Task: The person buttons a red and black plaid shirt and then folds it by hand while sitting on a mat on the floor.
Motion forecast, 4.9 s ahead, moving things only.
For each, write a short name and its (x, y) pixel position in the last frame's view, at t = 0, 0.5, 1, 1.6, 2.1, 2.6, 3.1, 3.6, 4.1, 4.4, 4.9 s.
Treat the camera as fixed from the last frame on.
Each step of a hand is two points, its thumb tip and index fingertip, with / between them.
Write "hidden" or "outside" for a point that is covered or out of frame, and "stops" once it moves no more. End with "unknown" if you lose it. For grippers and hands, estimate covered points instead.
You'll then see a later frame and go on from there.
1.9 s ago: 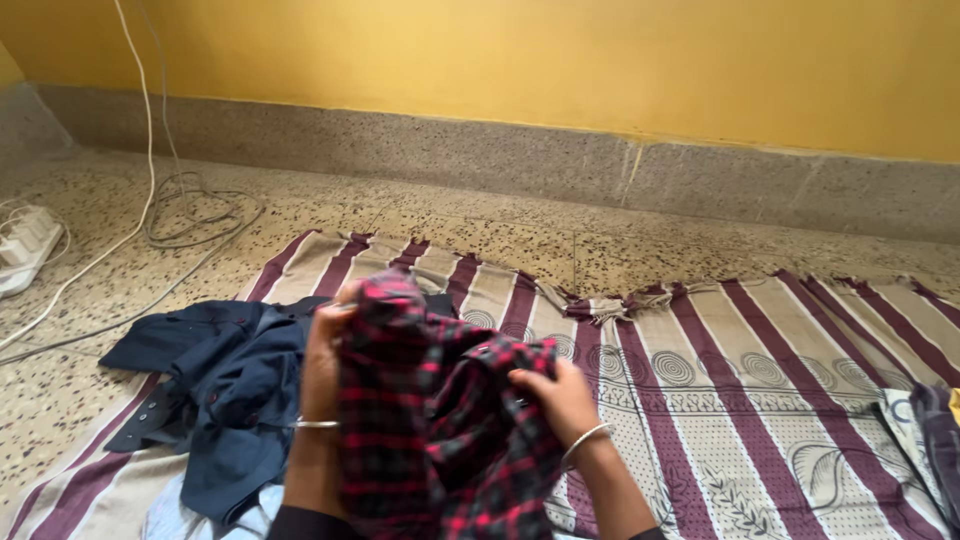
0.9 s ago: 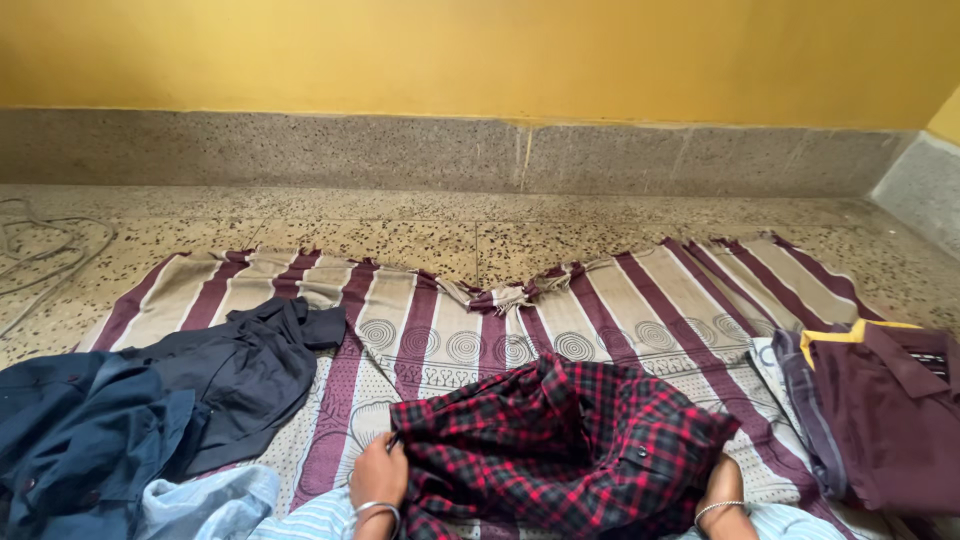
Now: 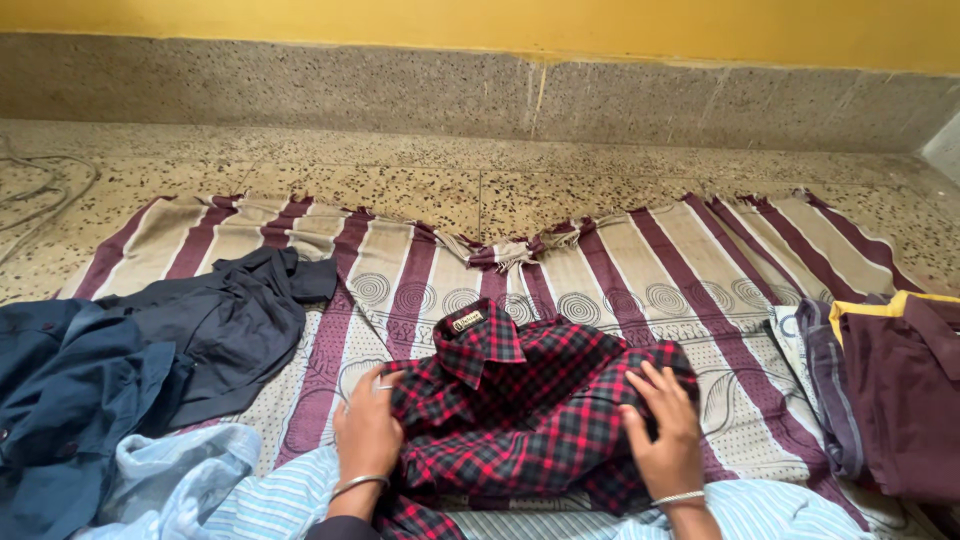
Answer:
red and black plaid shirt: (533, 413) (531, 426) (515, 432) (525, 434) (519, 423) (528, 343) (524, 326) (602, 389) (566, 425) (553, 424) (543, 330)
left hand: (384, 416)/(399, 377) (425, 407)/(390, 398) (416, 404)/(405, 400) (443, 442)/(432, 443) (444, 480)/(447, 463) (372, 217)/(349, 206) unknown
right hand: (628, 408)/(634, 378) (617, 455)/(627, 456) (580, 372)/(583, 358) (535, 437)/(506, 407) (591, 356)/(597, 353) (735, 214)/(724, 206) outside outside (757, 338)/(739, 320) (679, 387)/(673, 383) (609, 250)/(638, 194)

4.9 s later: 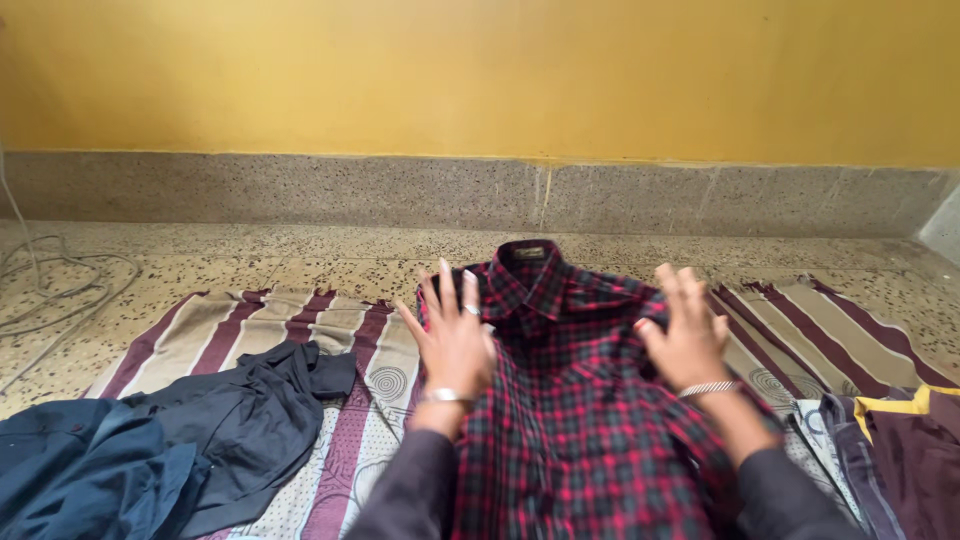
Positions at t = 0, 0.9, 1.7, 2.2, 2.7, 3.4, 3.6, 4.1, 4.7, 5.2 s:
red and black plaid shirt: (578, 413) (550, 427) (564, 455) (558, 460) (564, 479) (564, 468) (564, 486) (555, 524) (552, 498) (539, 468)
left hand: (483, 335)/(465, 282) (451, 481)/(443, 474) (444, 467)/(449, 467) (459, 479)/(455, 482) (337, 463)/(317, 462) (463, 470)/(465, 486) (413, 465)/(409, 473) (486, 497)/(447, 461) (505, 521)/(456, 466) (522, 410)/(516, 387)
right hand: (641, 327)/(667, 271) (645, 482)/(656, 485) (664, 502)/(674, 504) outside/(645, 486) outside (675, 539)/(658, 502) (755, 519)/(728, 499) outside/(639, 514) (611, 502)/(643, 472) (529, 423)/(532, 390)

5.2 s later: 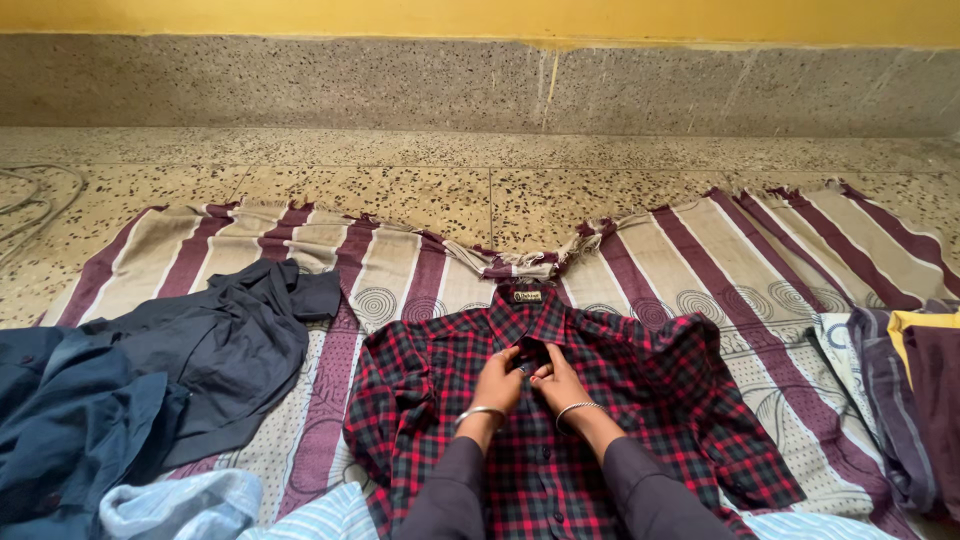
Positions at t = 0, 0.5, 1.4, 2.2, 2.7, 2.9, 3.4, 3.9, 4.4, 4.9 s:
red and black plaid shirt: (540, 428) (541, 438) (542, 447) (538, 448) (543, 446) stops
left hand: (522, 367)/(516, 343) (520, 359)/(513, 358) (521, 366)/(520, 363) (518, 370)/(518, 366) (521, 376)/(522, 361) (527, 397)/(515, 357) (528, 415)/(518, 407) stops
right hand: (530, 380)/(533, 345) (536, 371)/(533, 360) (532, 368)/(533, 364) (529, 365)/(529, 367) (534, 378)/(531, 359) (538, 392)/(527, 356) (534, 413)/(535, 403) stops

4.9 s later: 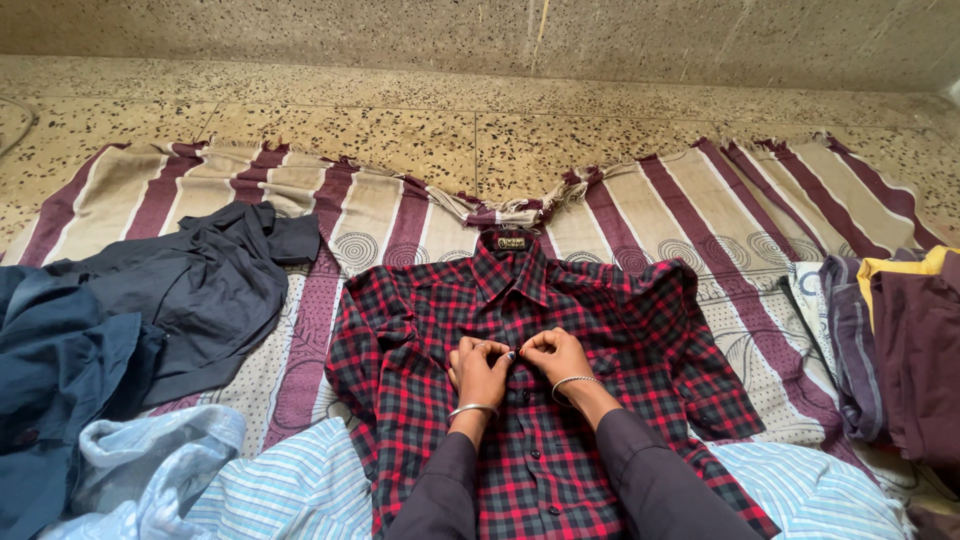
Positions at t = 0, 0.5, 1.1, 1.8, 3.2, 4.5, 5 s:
red and black plaid shirt: (528, 393) (528, 396) (529, 402) (530, 403) (514, 302) (537, 354) (540, 359)
left hand: (513, 355)/(506, 353) (511, 356)/(505, 353) (512, 361)/(508, 359) (514, 366)/(508, 363) (411, 220)/(379, 182) (431, 430)/(412, 369) (425, 390)/(430, 396)
right hand: (522, 353)/(525, 351) (522, 351)/(525, 351) (521, 359)/(522, 354) (522, 364)/(522, 355) (584, 231)/(615, 189) (659, 403)/(661, 373) (668, 403)/(670, 381)

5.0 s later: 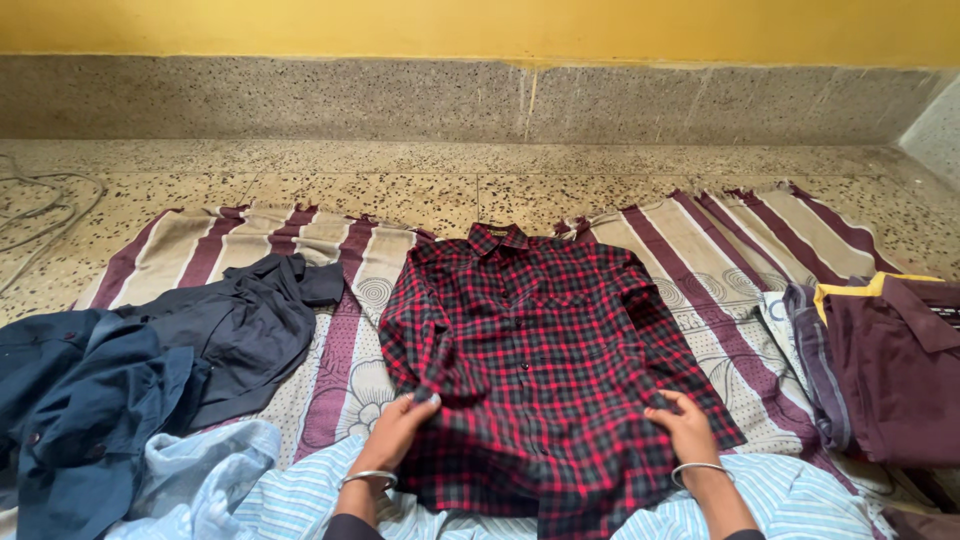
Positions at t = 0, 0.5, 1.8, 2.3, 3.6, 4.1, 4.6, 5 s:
red and black plaid shirt: (537, 375) (534, 364) (531, 400) (538, 421) (533, 424) (534, 408) stops
left hand: (438, 400)/(442, 408) (414, 395)/(380, 339) (353, 519)/(361, 485) outside/(367, 516) (505, 484)/(481, 449) (519, 403)/(510, 384) (520, 379)/(520, 378) (523, 383)/(522, 380)
right hand: (650, 409)/(652, 392) (652, 419)/(659, 370) (702, 497)/(706, 461) (728, 525)/(727, 486) (570, 438)/(566, 420) (530, 384)/(530, 373) stops

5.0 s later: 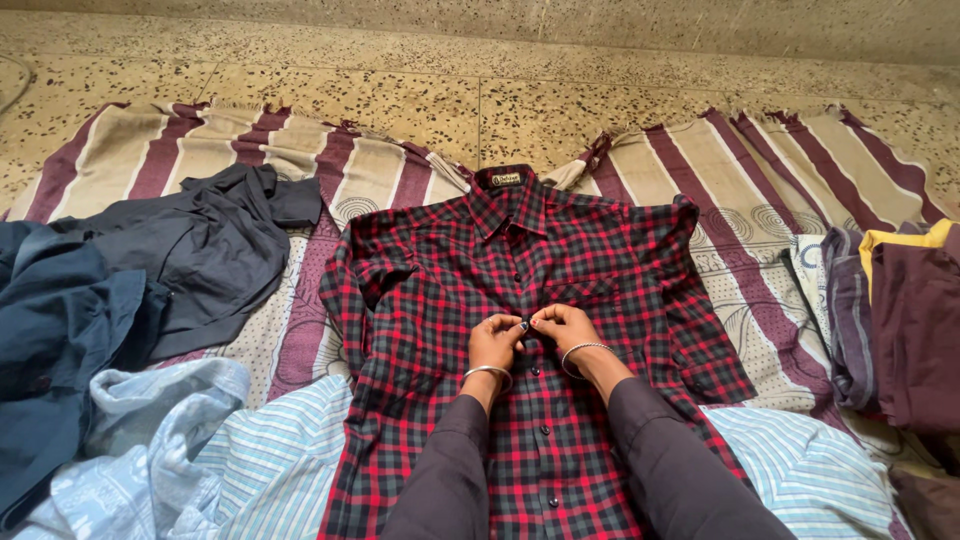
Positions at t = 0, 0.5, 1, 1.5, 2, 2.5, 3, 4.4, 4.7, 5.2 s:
red and black plaid shirt: (533, 348) (533, 346) (536, 360) (533, 389) (535, 388) (534, 385) (535, 394) (537, 403) stops
left hand: (524, 324)/(523, 321) (522, 324)/(523, 322) (527, 354)/(523, 333) (527, 390)/(523, 364) (529, 383)/(530, 373) (530, 379)/(528, 377) (531, 382)/(530, 382) (538, 440)/(537, 447) stops
right hand: (533, 320)/(532, 320) (533, 324)/(532, 318) (541, 350)/(531, 315) (548, 390)/(539, 364) (543, 382)/(544, 373) (540, 378)/(546, 371) (540, 379)/(559, 378) (553, 457)/(562, 457) stops

